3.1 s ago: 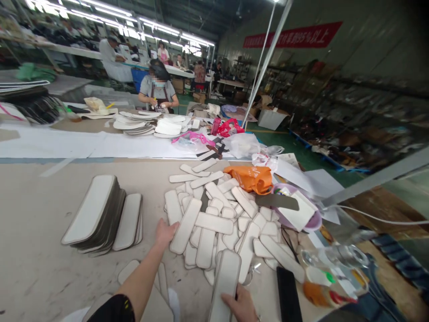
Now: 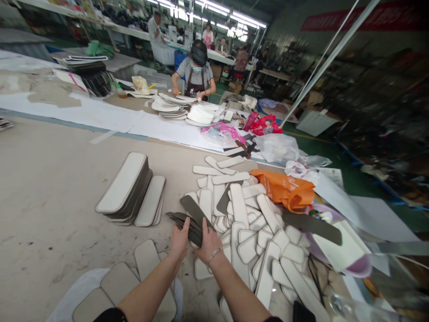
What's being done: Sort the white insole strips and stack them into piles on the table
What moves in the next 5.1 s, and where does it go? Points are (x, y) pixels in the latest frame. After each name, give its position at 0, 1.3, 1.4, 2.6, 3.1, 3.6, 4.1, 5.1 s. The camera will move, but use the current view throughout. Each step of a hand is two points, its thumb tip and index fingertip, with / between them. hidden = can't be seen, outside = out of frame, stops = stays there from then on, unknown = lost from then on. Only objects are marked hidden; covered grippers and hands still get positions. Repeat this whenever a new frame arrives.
stack of white insole strips: (188, 225) (192, 258) (196, 248) (187, 292) (182, 303) (181, 316) outside outside
left hand: (188, 218)/(189, 218) (191, 253)/(189, 234) unknown
right hand: (201, 249)/(206, 218) (195, 257)/(204, 232) (196, 253)/(204, 232) (183, 301)/(189, 270) (246, 239)/(235, 221) (204, 207)/(205, 195) (213, 237)/(208, 221) outside/(204, 257)

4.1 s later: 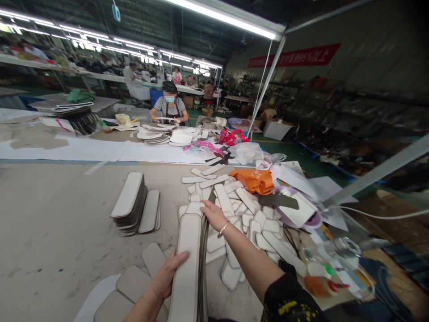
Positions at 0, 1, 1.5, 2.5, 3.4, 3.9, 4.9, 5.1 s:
stack of white insole strips: (188, 264) (182, 267) (181, 262) (201, 278) (205, 281) (203, 278) (197, 284) (200, 270)
left hand: (189, 252)/(193, 249) (181, 256)/(186, 245) (165, 243)/(173, 237) (185, 253)/(186, 255) (187, 253)/(188, 257) (187, 251)/(188, 259) (189, 248)/(189, 261) (185, 244)/(190, 254)
right hand: (202, 208)/(198, 202) (179, 256)/(198, 222) (195, 286)/(196, 257) (213, 321)/(223, 275) (234, 317)/(245, 293) (236, 291)/(231, 283) (210, 321)/(211, 275) (220, 297)/(216, 267)

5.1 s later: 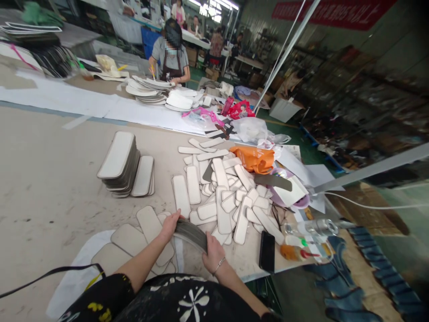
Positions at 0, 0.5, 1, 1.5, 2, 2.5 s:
stack of white insole strips: (191, 234) (194, 243) (197, 241) (195, 224) (186, 221) (186, 238)
left hand: (179, 212)/(183, 221) (177, 221)/(182, 222) (166, 220)/(167, 218) (188, 210)/(195, 206) (177, 211)/(182, 205) (179, 217)/(184, 217)
right hand: (207, 256)/(206, 233) (207, 268)/(208, 238) (206, 260)/(209, 238) (204, 246)/(197, 224) (226, 220)/(204, 218) (189, 253)/(192, 220)

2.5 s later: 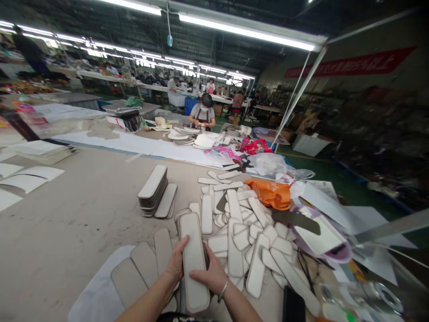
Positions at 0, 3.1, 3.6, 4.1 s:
stack of white insole strips: (193, 260) (169, 196) stops
left hand: (190, 237)/(195, 240) (164, 214)/(161, 211) (189, 225)/(186, 225) (194, 220)/(191, 222)
right hand: (193, 276)/(201, 244) (173, 191)/(179, 191) (207, 219)/(213, 214) (205, 224)/(204, 227)

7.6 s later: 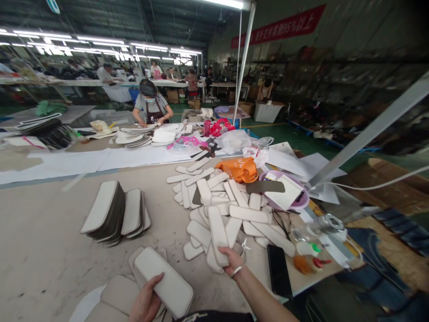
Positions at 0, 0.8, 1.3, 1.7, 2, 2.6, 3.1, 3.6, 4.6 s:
stack of white insole strips: (164, 281) (155, 290) (142, 292) (144, 296) (145, 296) (158, 282) (182, 287) (190, 261) (150, 282)
left hand: (165, 275)/(163, 272) (152, 288)/(159, 275) (133, 296)/(139, 279) (131, 288)/(146, 278) (138, 283)/(150, 275) (115, 271)/(135, 259) (171, 274)/(175, 272) (164, 280)/(165, 256) (149, 272)/(150, 270)
right hand: (218, 248)/(217, 246) (166, 307)/(165, 292) unknown

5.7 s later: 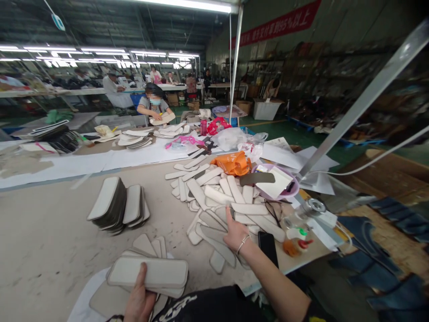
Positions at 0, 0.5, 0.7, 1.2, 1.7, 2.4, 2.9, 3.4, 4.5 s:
stack of white insole strips: (148, 274) (144, 279) (144, 280) (143, 282) (140, 290) (153, 274) (148, 282) (155, 270) (141, 276)
bunch of white insole strips: (218, 241) (197, 239) (194, 243) (188, 250) (173, 246) (202, 226) (208, 236) hidden hidden
dark-backed insole strip: hidden (180, 236) (176, 240) (177, 239) (174, 238) (188, 228) (189, 257) hidden (193, 246)
left hand: (147, 263)/(145, 261) (145, 271)/(139, 266) (144, 273)/(139, 268) (140, 274)/(136, 270) (137, 282)/(132, 278) (153, 266)/(151, 263) (148, 272)/(146, 270) (147, 257)/(161, 246) (136, 268)/(134, 262)
right hand: (228, 237)/(229, 208) (208, 243)/(203, 222) (207, 246)/(201, 228) (201, 246)/(198, 243) (178, 246)/(172, 237) (197, 229)/(197, 223) (200, 240)/(200, 236) unknown

